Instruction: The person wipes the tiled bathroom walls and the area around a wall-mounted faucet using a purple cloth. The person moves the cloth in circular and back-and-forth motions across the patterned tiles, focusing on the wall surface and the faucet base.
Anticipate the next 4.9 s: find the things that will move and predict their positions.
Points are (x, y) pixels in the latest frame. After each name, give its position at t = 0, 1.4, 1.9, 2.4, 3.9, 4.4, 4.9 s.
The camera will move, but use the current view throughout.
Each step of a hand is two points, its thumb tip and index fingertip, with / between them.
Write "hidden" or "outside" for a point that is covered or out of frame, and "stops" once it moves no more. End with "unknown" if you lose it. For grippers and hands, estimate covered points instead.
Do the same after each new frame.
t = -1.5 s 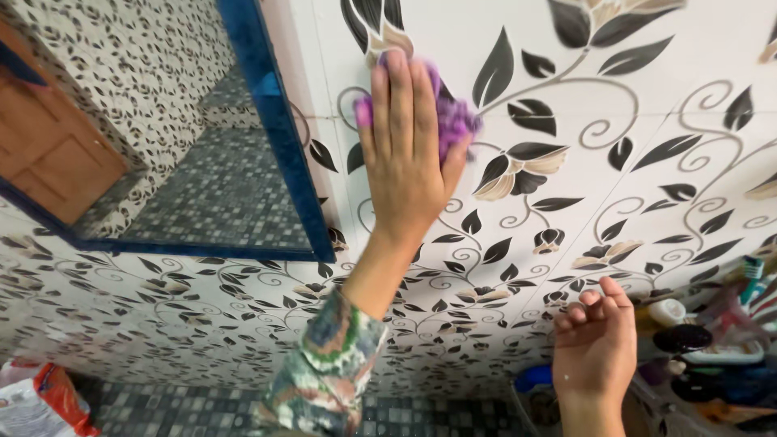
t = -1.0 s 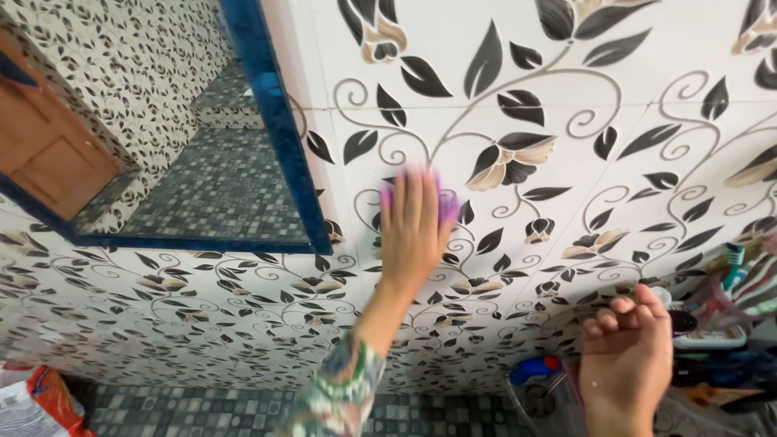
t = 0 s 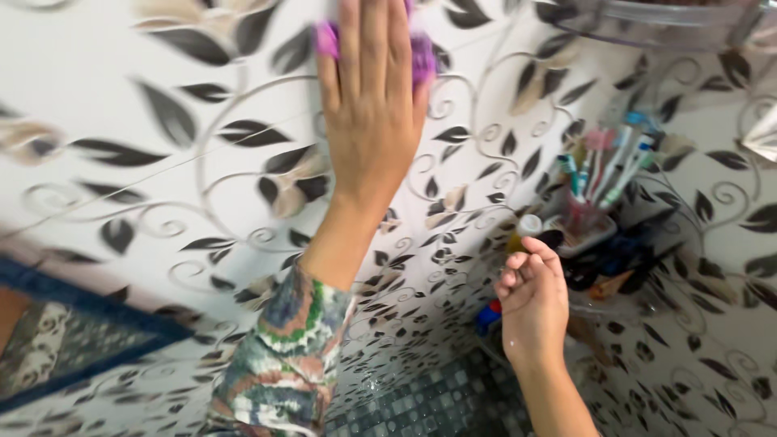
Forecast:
purple cloth: (376, 46) (400, 232) (269, 211) (287, 222) (299, 297) (307, 282) (300, 156)
left hand: (428, 92)/(401, 31) (398, 237)/(416, 210) (314, 212)/(255, 179) (260, 295)/(243, 267) (189, 372)/(189, 349) (207, 361)/(211, 338) (203, 370)/(209, 348)
right hand: (535, 260)/(529, 245) (559, 247)/(552, 236) (372, 280)/(354, 260) (300, 257)/(299, 212) (309, 302)/(273, 300) (298, 296)/(274, 290) (293, 180)/(273, 149)

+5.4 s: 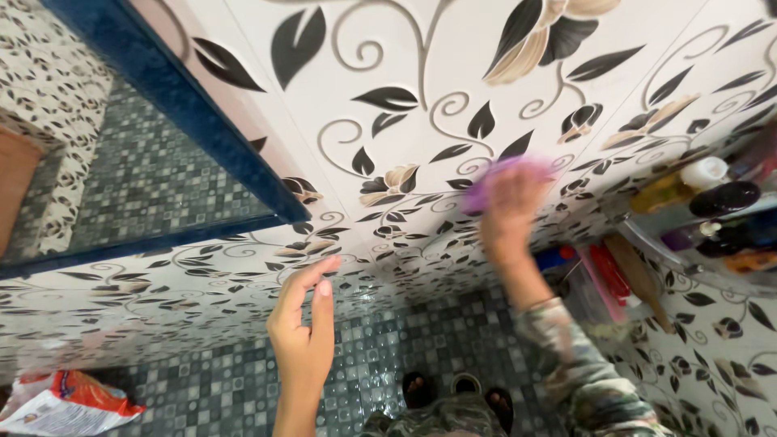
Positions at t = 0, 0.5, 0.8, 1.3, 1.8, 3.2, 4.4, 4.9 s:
purple cloth: (506, 182) (353, 239) (439, 217) (674, 10) outside hidden hidden (339, 162)
left hand: (324, 282)/(332, 262) (327, 283)/(333, 261) (337, 274)/(344, 253) (422, 241)/(435, 220) (386, 236)/(396, 216) unknown
right hand: (503, 195)/(485, 167) (362, 221)/(361, 223) (469, 214)/(428, 224) (589, 60)/outside outside unknown

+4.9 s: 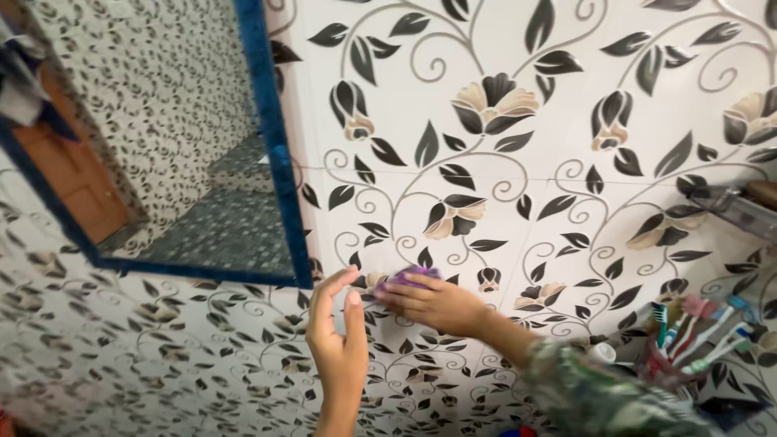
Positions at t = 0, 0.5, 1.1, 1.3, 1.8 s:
purple cloth: (410, 282) (459, 268) (523, 250) (512, 288) (489, 366)
left hand: (354, 294)/(354, 275) (354, 371)/(356, 352) (366, 384)/(361, 360) (379, 389)/(377, 368) (381, 414)/(377, 393)
right hand: (417, 315)/(379, 302) (478, 35)/(482, 42) (526, 258)/(488, 253) (631, 122)/(632, 104) (489, 364)/(464, 366)

